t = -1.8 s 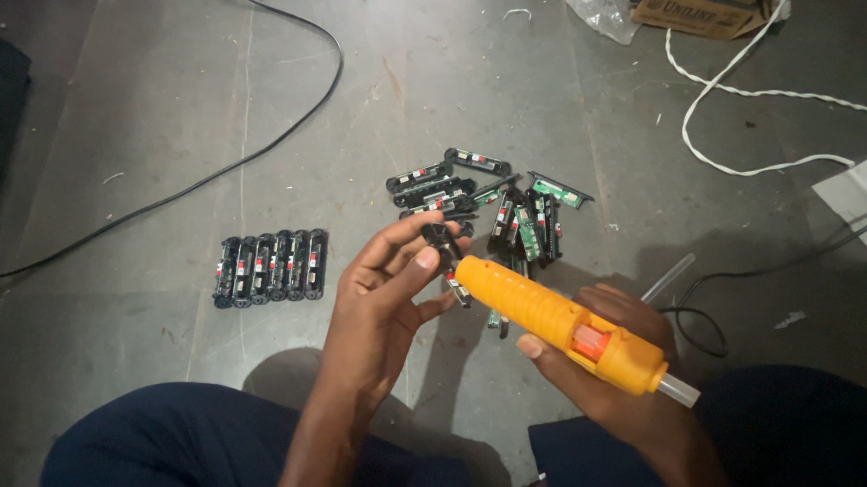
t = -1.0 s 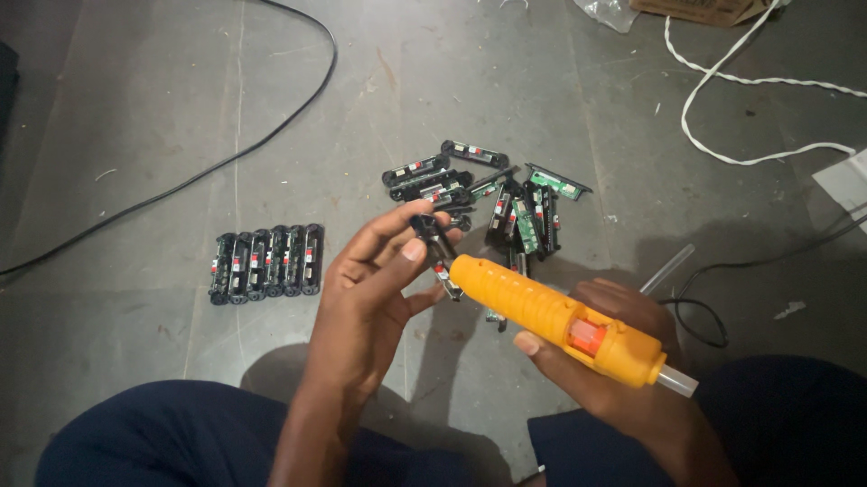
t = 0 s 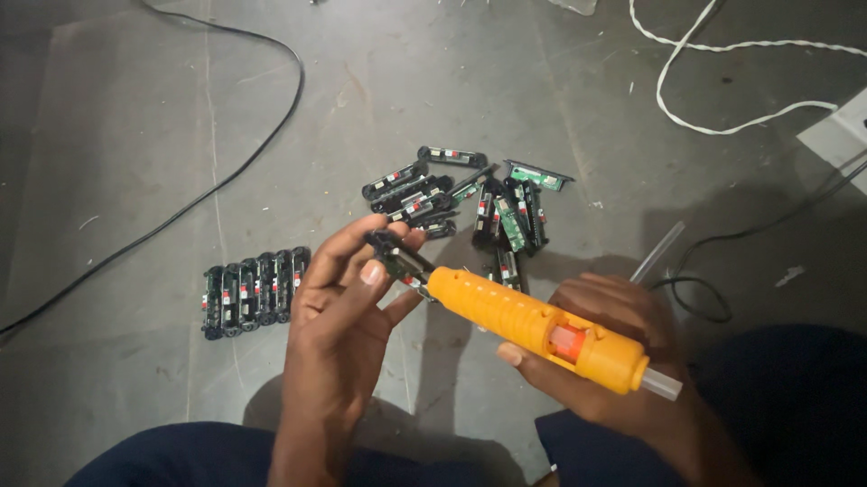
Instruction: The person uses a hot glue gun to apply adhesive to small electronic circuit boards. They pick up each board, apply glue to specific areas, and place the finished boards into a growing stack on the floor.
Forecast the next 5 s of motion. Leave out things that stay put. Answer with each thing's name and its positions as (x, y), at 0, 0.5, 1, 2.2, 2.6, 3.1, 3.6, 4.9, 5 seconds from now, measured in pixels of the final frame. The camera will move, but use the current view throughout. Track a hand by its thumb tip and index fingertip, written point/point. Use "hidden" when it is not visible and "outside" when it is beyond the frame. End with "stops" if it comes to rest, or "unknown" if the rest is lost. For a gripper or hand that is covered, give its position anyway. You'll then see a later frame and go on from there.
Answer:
yellow hot glue gun: (538, 326) (529, 327) (535, 311) (735, 219) (588, 313) (574, 325) (564, 328) (720, 252) (695, 266)
circuit board with black faceplate: (402, 262) (403, 256) (400, 255) (378, 243) (410, 253) (424, 255) (430, 258) (414, 228) (413, 225)
left hand: (375, 268)/(375, 217) (378, 267)/(377, 221) (373, 271)/(362, 223) (335, 262)/(321, 218) (380, 268)/(368, 217) (414, 279)/(401, 230) (426, 283)/(417, 236) (376, 265)/(358, 230) (377, 264)/(356, 230)
right hand: (511, 350)/(558, 342) (501, 351)/(546, 343) (497, 353)/(509, 318) (755, 239)/(712, 217) (560, 345)/(567, 325) (537, 350)/(559, 339) (529, 354)/(553, 341) (766, 282)/(680, 299) (705, 305)/(654, 296)

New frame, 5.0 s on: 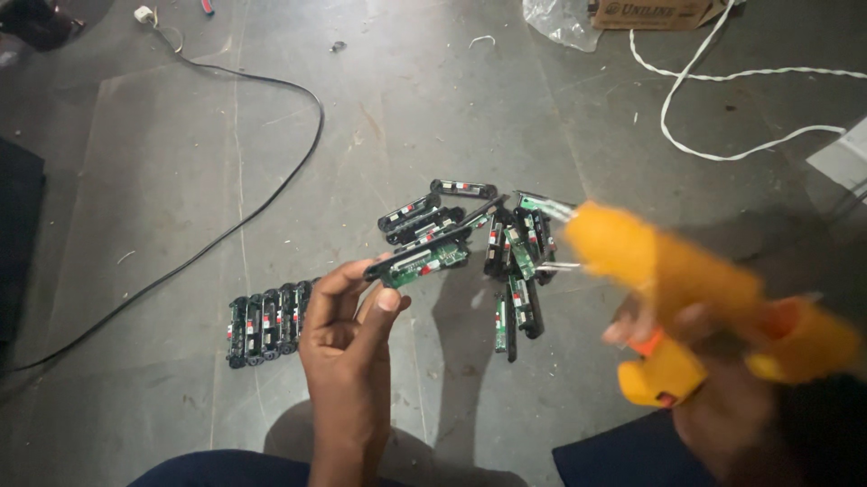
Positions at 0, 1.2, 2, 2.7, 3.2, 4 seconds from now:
yellow hot glue gun: (691, 291) (567, 357) (558, 368) (563, 369) (559, 368) (614, 316)
circuit board with black faceplate: (421, 257) (465, 265) (458, 263) (447, 267) (443, 267) (413, 261)
left hand: (388, 294)/(369, 263) (437, 311)/(421, 286) (416, 302)/(410, 289) (401, 303)/(392, 291) (395, 300)/(384, 291) (368, 296)/(355, 283)
right hand: (701, 329)/(655, 321) (530, 382)/(555, 372) (524, 394)/(546, 378) (522, 396)/(544, 379) (523, 397)/(541, 381) (581, 367)/(573, 329)

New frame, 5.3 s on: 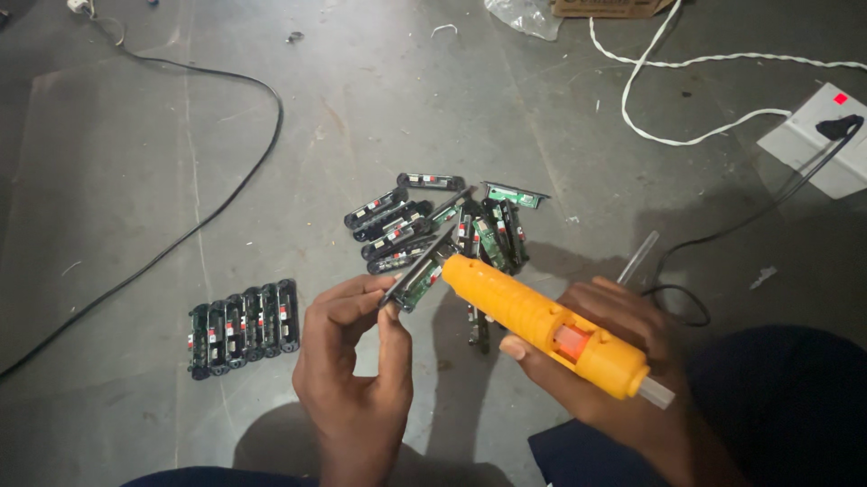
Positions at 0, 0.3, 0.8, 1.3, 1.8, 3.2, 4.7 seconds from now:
yellow hot glue gun: (546, 325) (540, 323) (543, 323) (548, 319) (554, 315) stops
circuit board with black faceplate: (420, 272) (421, 271) (416, 271) (410, 267) (405, 269) (404, 268) (398, 271)
left hand: (395, 312)/(376, 298) (398, 313)/(379, 299) (392, 312)/(373, 295) (381, 307)/(360, 296) (372, 308)/(353, 303) (371, 307)/(352, 300) (355, 306)/(335, 292)

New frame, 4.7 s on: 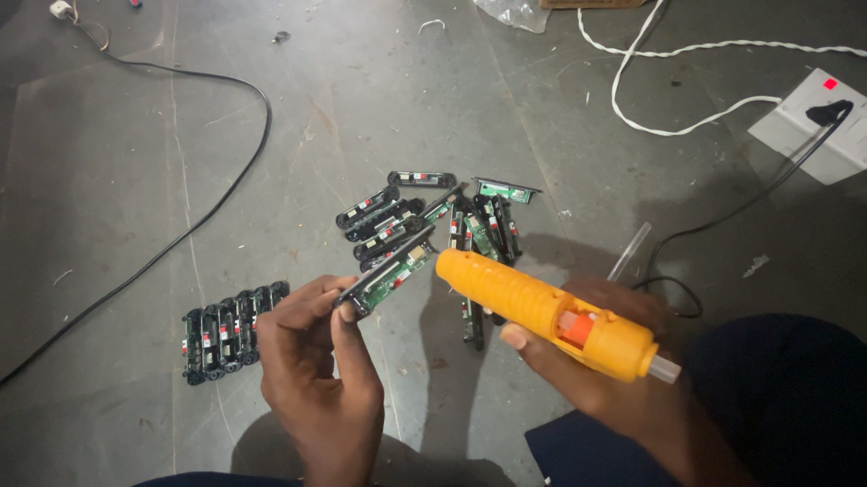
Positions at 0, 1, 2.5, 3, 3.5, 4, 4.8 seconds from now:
yellow hot glue gun: (546, 311) (551, 309) (543, 317) (514, 325) (523, 323) (509, 334) (501, 344)
circuit board with black faceplate: (387, 273) (380, 273) (367, 276) (393, 273) (392, 267) (395, 267) (407, 269)
left hand: (345, 310)/(324, 296) (337, 309)/(316, 298) (332, 311)/(335, 286) (347, 309)/(355, 288) (346, 309)/(359, 291) (355, 303)/(363, 288) (367, 305)/(367, 286)
right hand: (515, 341)/(534, 329) (517, 336)/(533, 319) (511, 354)/(534, 330) (493, 358)/(511, 344) (501, 362)/(508, 341) (484, 374)/(492, 349) (477, 373)/(490, 360)

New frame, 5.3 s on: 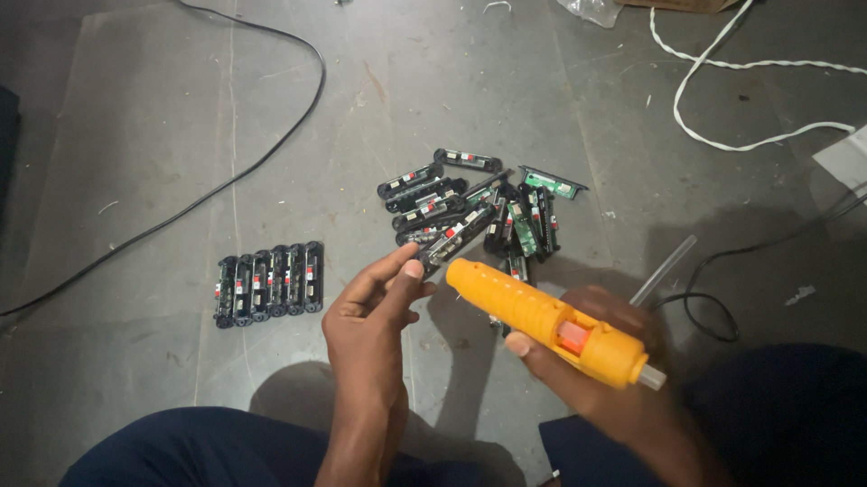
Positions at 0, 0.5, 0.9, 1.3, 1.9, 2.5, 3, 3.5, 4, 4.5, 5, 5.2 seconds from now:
yellow hot glue gun: (546, 321) (551, 315) (564, 306) (568, 303) (570, 299) (595, 283) (581, 292) (575, 295) (574, 292) (573, 293) (583, 287) (590, 281)
left hand: (415, 265)/(414, 247) (415, 267)/(412, 249) (413, 267)/(411, 248) (410, 268)/(416, 251) (403, 267)/(407, 251) stops
right hand: (519, 345)/(537, 334) (521, 340)/(548, 331) (531, 337)/(553, 321) (535, 328)/(567, 327) (537, 322)/(564, 316) (560, 305)/(576, 286) (546, 315)/(575, 311) (542, 314)/(588, 323) (544, 317)/(575, 313) (538, 325)/(562, 318) (561, 326)/(547, 304) (560, 320)/(554, 296)

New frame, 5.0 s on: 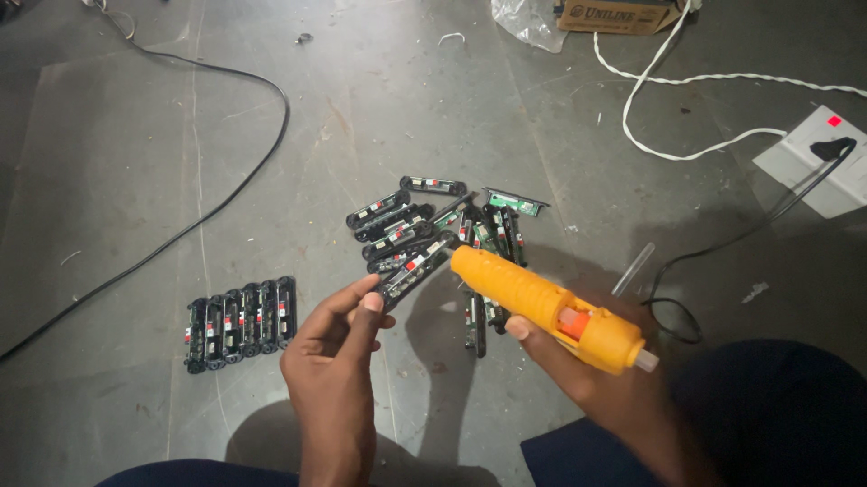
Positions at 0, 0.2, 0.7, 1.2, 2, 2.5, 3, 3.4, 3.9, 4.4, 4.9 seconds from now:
yellow hot glue gun: (546, 307) (552, 301) (542, 305) (690, 232) (642, 233) (657, 247) (623, 226) (612, 222) (589, 216) (606, 225) (618, 245)
circuit board with black faceplate: (415, 269) (413, 268) (358, 269) hidden (96, 396) (144, 388) outside stops
circuit board with black faceplate: (474, 322) (474, 322) (474, 322) (474, 322) (474, 322) (474, 322) (474, 322) (474, 322) (414, 294) (405, 285) (404, 303)
left hand: (374, 300)/(375, 281) (369, 300)/(368, 280) (317, 292)/(318, 275) (54, 318)/(70, 307) (154, 381)/(160, 380) (167, 391)/(173, 389) (115, 351)/(119, 371) (385, 329)/(362, 330) (432, 318)/(397, 297) (408, 306)/(388, 292) (414, 326)/(391, 300)
right hand: (529, 347)/(513, 326) (528, 341)/(519, 318) (521, 333)/(566, 308) (734, 227)/(675, 243) (670, 217)/(630, 233) (680, 224)/(634, 232) (639, 203)/(602, 205) (621, 200)/(588, 191) (592, 207)/(573, 195) (604, 210)/(584, 213) (599, 244)/(587, 240)

